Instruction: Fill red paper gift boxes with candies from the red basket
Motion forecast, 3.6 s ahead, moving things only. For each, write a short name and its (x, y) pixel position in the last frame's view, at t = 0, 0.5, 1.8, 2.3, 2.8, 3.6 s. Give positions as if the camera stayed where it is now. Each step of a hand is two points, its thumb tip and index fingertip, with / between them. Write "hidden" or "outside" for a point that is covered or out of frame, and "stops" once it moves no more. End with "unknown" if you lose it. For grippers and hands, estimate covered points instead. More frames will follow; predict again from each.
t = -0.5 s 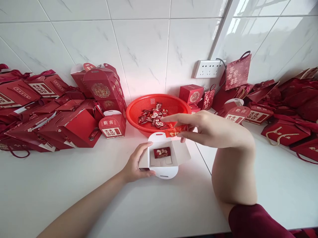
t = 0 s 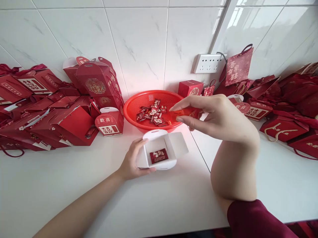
orange-red wrapped candy: (180, 114) (171, 127) (162, 160) stops
left hand: (155, 169)/(148, 140) (153, 167)/(148, 138) (149, 171)/(146, 140) stops
right hand: (181, 118)/(173, 114) (171, 130)/(162, 129) (143, 112)/(143, 110) unknown

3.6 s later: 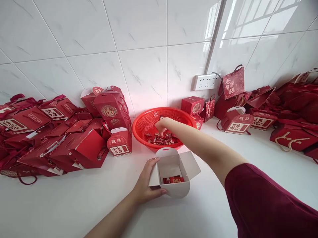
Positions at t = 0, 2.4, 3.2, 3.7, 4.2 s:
left hand: (166, 191)/(160, 158) (168, 159)/(162, 165) (153, 142)/(150, 142) (153, 143)/(149, 144) (152, 143)/(149, 146)
right hand: (157, 138)/(159, 132) (194, 140)/(194, 139) (179, 134)/(181, 140) unknown

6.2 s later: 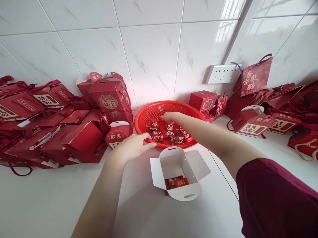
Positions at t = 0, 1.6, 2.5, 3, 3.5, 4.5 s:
red paper gift box with white interior: (179, 175) (196, 198) (187, 193) (182, 185) (177, 178) (182, 180)
red patterned wrapped candy: hidden (221, 171) (189, 197) (189, 197) (189, 197) hidden
red patterned wrapped candy: hidden hidden (250, 162) (195, 178) hidden hidden
left hand: (156, 143)/(151, 145) (174, 190)/(172, 192) (177, 170)/(161, 168) unknown
right hand: (161, 125)/(160, 122) (228, 172)/(213, 171) (263, 165)/(241, 163) (204, 181)/(193, 182) (206, 158)/(199, 159) (201, 194)/(195, 180)

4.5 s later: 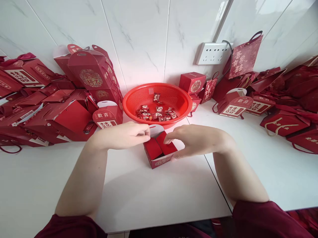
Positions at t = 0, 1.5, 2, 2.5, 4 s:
red paper gift box with white interior: (160, 149) (162, 150) (133, 138) (88, 95) (101, 104)
left hand: (150, 138)/(145, 143) (161, 163)/(163, 139) (138, 159)/(135, 135) (98, 100)/(76, 88) (120, 115)/(78, 104)
right hand: (172, 156)/(169, 147) (197, 132)/(192, 128) (195, 133)/(193, 131) (194, 132)/(193, 131) (189, 130)/(188, 128)

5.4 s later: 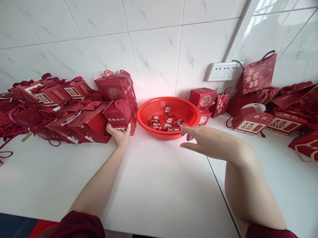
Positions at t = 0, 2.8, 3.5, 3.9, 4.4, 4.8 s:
red paper gift box with gold emblem: (203, 98) hidden (161, 155) (166, 165) (167, 172) (169, 162)
left hand: (130, 125)/(112, 122) (169, 157)/(175, 147) (145, 140)/(160, 140) (155, 164)/(149, 145) (151, 164)/(154, 162) (155, 164)/(158, 159)

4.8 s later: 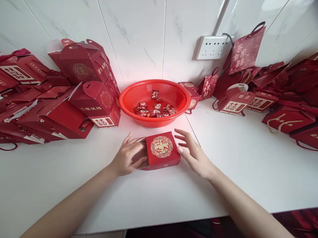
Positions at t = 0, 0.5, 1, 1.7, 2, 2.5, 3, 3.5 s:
red paper gift box with gold emblem: (160, 151) (166, 146) (158, 154) (157, 149) (158, 155) (157, 147) (157, 152) (158, 154)
left hand: (145, 156)/(147, 151) (145, 157)/(154, 152) (144, 163)/(145, 146) (145, 154)/(147, 140) (144, 154)/(150, 143) (138, 147)/(147, 144) (147, 149)/(144, 156) (147, 154)/(144, 163)
right hand: (178, 146)/(174, 134) (184, 136)/(176, 133) (174, 151)/(169, 143) (174, 149)/(168, 139) (166, 155)/(154, 146) (181, 142)/(184, 144) (167, 146)/(179, 157) (169, 150)/(169, 152)

